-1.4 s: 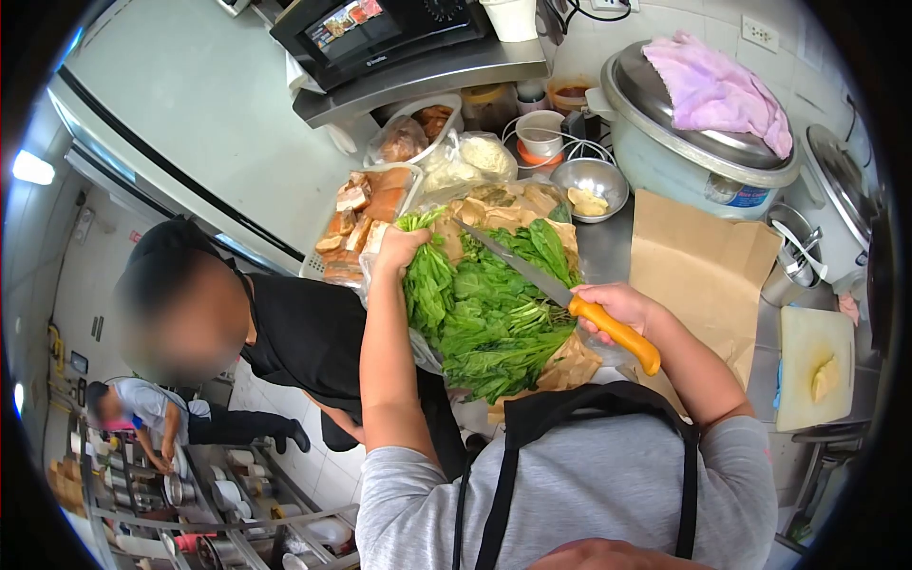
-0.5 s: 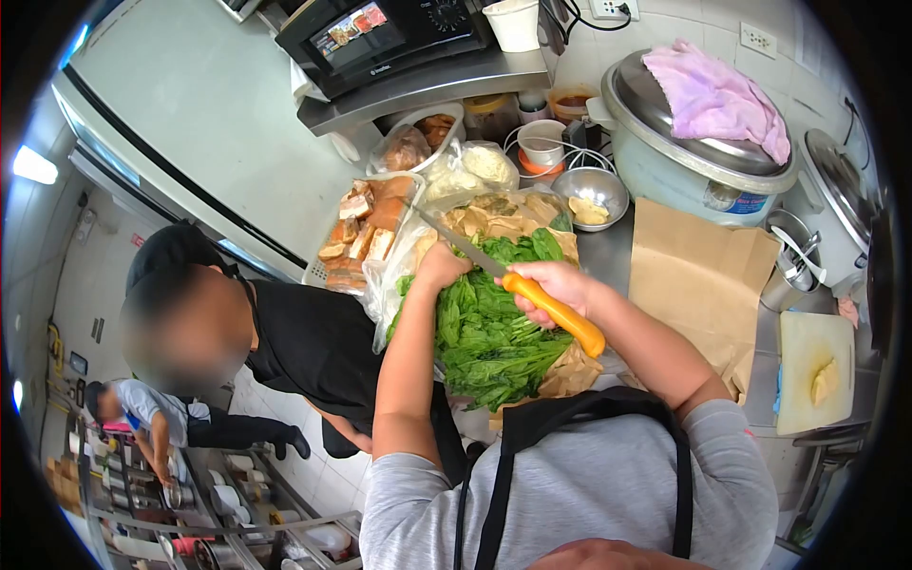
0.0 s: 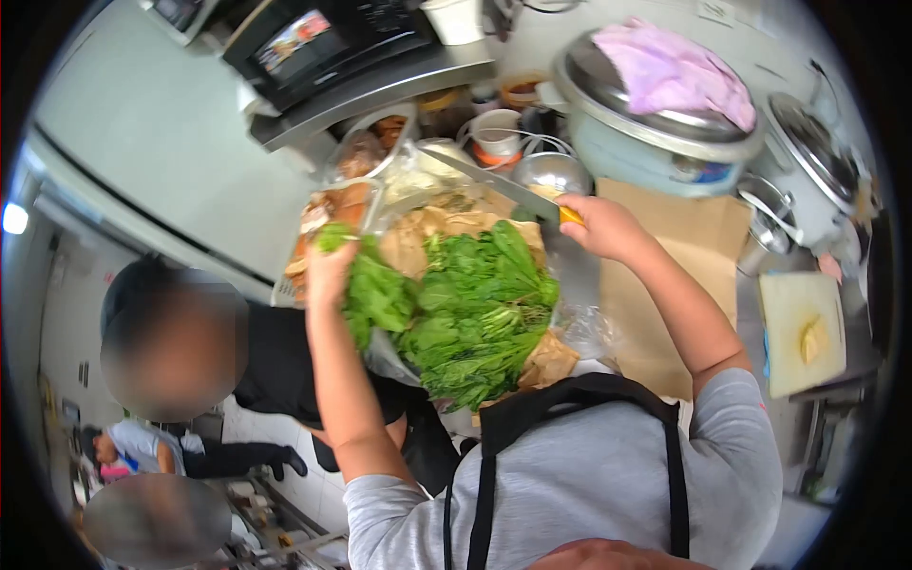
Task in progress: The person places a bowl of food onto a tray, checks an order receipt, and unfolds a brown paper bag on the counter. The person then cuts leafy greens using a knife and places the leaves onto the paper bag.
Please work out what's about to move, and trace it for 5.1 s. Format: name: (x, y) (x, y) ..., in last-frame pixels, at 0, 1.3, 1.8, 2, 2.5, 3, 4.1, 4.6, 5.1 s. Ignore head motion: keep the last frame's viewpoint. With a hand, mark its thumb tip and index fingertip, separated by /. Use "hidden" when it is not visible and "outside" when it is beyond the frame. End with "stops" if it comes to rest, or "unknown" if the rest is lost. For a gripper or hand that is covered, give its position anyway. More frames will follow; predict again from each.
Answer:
large knife with orange handle: (524, 195) (782, 306) (763, 289) (754, 281) (713, 265) (647, 259) (491, 277) (467, 252) (645, 195)
bunch of leafy greens: (368, 285) (682, 312) (670, 311) (659, 323) stops
small bunch of leafy greens: hidden hidden hidden hidden hidden (482, 310) (402, 304) (396, 301) (610, 284)
left hand: (352, 241)/(349, 239) (702, 344)/(710, 297) (671, 333)/(683, 301) (659, 345)/(672, 309) (512, 315)/(502, 309) (491, 314)/(481, 298) (399, 253)/(391, 253) (403, 253)/(403, 256) (620, 286)/(623, 275)
right hand: (567, 229)/(558, 204) (787, 363)/(790, 342) (773, 352)/(775, 326) (767, 348)/(768, 322) (736, 329)/(735, 300) (684, 314)/(678, 286) (553, 311)/(534, 284) (496, 274)/(485, 256) (694, 261)/(688, 220)

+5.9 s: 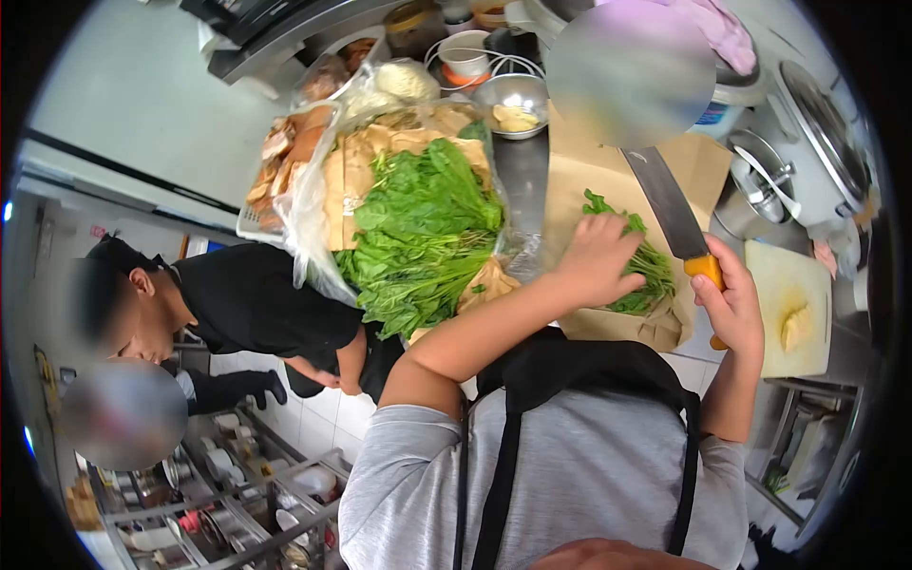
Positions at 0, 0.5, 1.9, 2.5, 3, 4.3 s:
large knife with orange handle: (667, 202) (572, 209) (574, 229) (597, 232) (594, 227) (523, 229)
bunch of leafy greens: hidden hidden hidden hidden (372, 175) (366, 202)
left hand: (638, 278)/(640, 229) (427, 278)/(426, 272) (488, 247)/(495, 225) (460, 237)/(471, 197) (381, 181)/(383, 146) (420, 210)/(410, 184)
right hand: (697, 278)/(696, 240) (612, 267)/(610, 236) (623, 301)/(622, 266) (634, 302)/(634, 267) (631, 300)/(632, 269) (575, 290)/(571, 257)

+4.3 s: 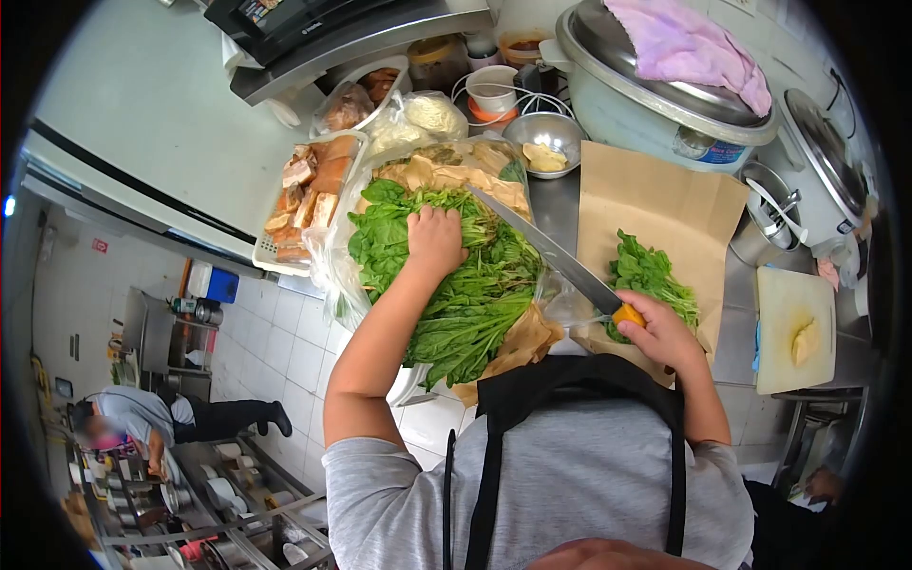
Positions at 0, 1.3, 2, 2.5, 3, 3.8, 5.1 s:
large knife with orange handle: (573, 271) (532, 276) (526, 270) (560, 255) (750, 260) (747, 268) (592, 246)
bunch of leafy greens: (406, 239) (401, 238) (345, 259) (313, 242) (643, 260) (654, 260) (655, 238)
left hand: (461, 250)/(451, 223) (454, 242)/(447, 233) (309, 230)/(307, 217) (273, 203)/(274, 191) (684, 285)/(684, 264) (701, 257)/(689, 231) (442, 202)/(433, 185)
right hand: (622, 328)/(617, 297) (566, 322)/(564, 299) (557, 309)/(557, 283) (601, 309)/(598, 275) (755, 342)/(762, 308) (754, 342)/(757, 310) (620, 329)/(622, 295)

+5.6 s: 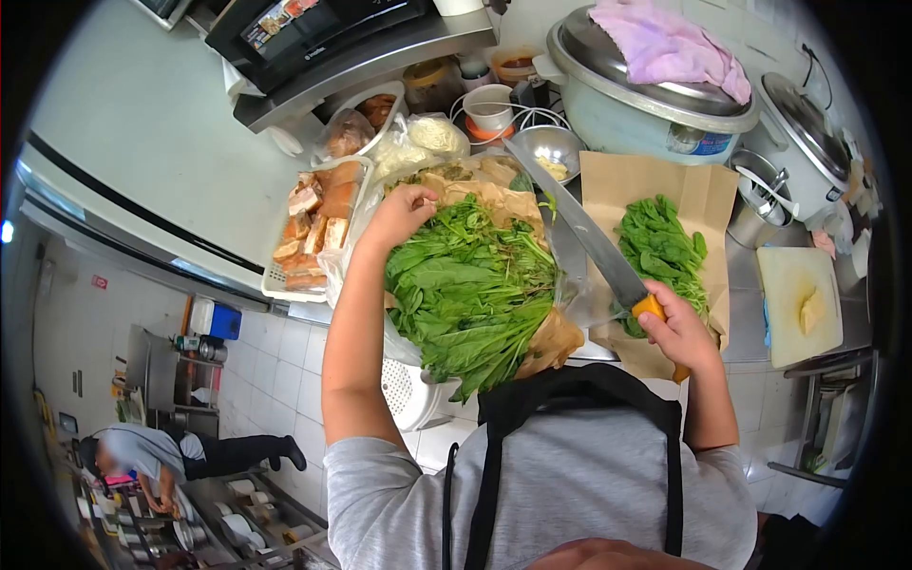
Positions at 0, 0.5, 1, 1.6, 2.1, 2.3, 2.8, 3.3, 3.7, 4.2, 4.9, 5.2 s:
large knife with orange handle: (601, 251) (613, 254) (602, 253) (599, 256) (594, 264) (596, 282) (610, 286) (617, 249) (619, 259) (601, 266) (617, 298) (617, 310)
left hand: (434, 213)/(434, 202) (444, 248)/(445, 226) (388, 185)/(386, 179) (420, 200)/(390, 171) (502, 237)/(490, 240) (494, 255)/(485, 256) (481, 256)/(476, 255) (489, 277)/(487, 277) (436, 263)/(423, 261) (475, 223)/(463, 228) (494, 242)/(493, 247) (493, 247)/(491, 254)
right hand: (641, 320)/(640, 291) (655, 314)/(651, 285) (650, 306)/(644, 280) (648, 313)/(643, 283) (644, 317)/(637, 285) (644, 325)/(637, 299) (663, 325)/(651, 297) (658, 281)/(641, 260) (670, 298)/(658, 271) (653, 313)/(642, 283) (641, 337)/(631, 313) (635, 339)/(626, 319)

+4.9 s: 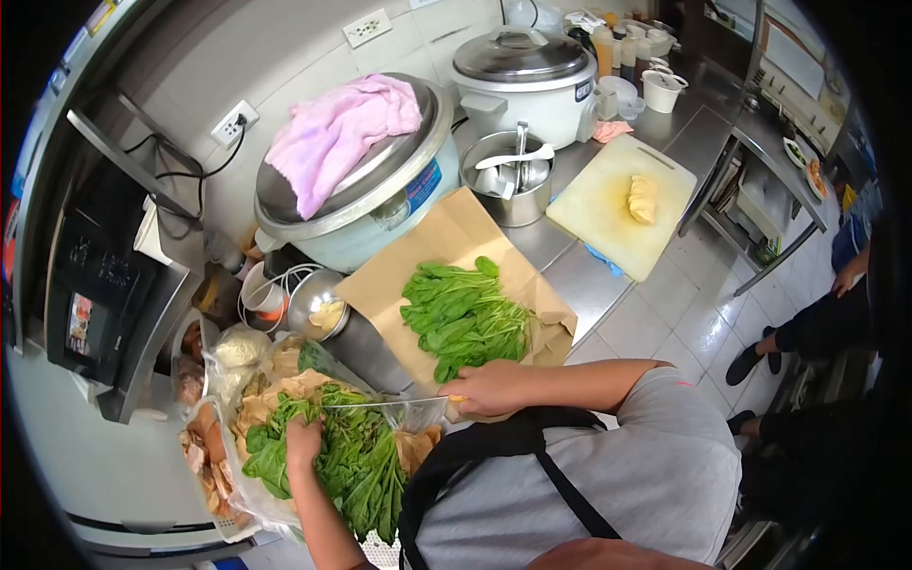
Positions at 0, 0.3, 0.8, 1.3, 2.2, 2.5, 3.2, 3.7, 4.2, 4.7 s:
large knife with orange handle: (420, 400) (435, 404) (404, 410) (409, 410) (396, 398) (390, 406) (400, 403) (372, 410) (370, 413) (356, 413)
bunch of leafy greens: hidden hidden (285, 443) (273, 447) (268, 449) (269, 449) (286, 444) (287, 450) (303, 445) (290, 455)
left hand: (318, 418)/(321, 421) (322, 420)/(325, 425) (322, 419)/(318, 426) (281, 411)/(285, 417) (243, 425)/(238, 420) (229, 423)/(227, 416) (287, 416)/(281, 408) (267, 414)/(271, 410) (311, 414)/(302, 418) (290, 426)/(292, 421)
right hand: (465, 411)/(444, 398) (465, 413)/(448, 402) (457, 412)/(445, 395) (453, 407)/(443, 394) (460, 397)/(447, 384) (454, 404)/(441, 389) (460, 403)/(447, 388) (436, 413)/(419, 396) (418, 411)/(405, 398) (397, 414)/(384, 399)

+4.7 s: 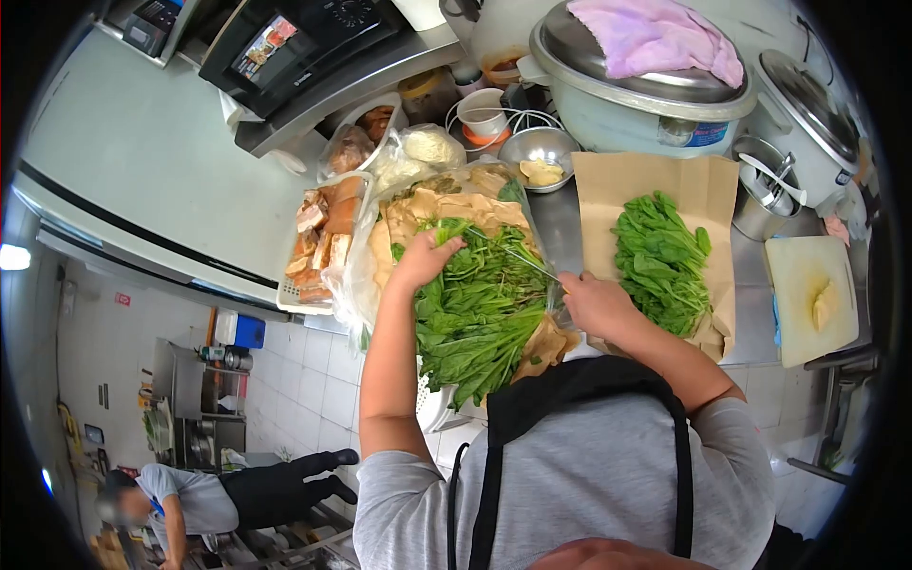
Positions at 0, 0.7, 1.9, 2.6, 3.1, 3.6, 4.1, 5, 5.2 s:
large knife with orange handle: (549, 274) (576, 278) (591, 303) stops
bunch of leafy greens: (435, 268) (393, 262) (426, 262) (425, 261) (419, 266) (434, 262) (366, 260) (578, 241) (676, 252)
left hand: (459, 242)/(460, 238) (368, 216)/(381, 210) (441, 233)/(442, 225) (436, 231)/(439, 240) (420, 231)/(427, 238) (450, 240)/(455, 232) (328, 230)/(336, 230) (594, 176)/(592, 171) (703, 254)/(698, 232)
right hand: (570, 302)/(566, 280) (594, 305)/(597, 281) (415, 222)/(413, 215) (439, 229)/(421, 211) (482, 263)/(485, 251) (446, 227)/(450, 222) (477, 232)/(479, 235) (689, 306)/(684, 296) (761, 341)/(758, 332)

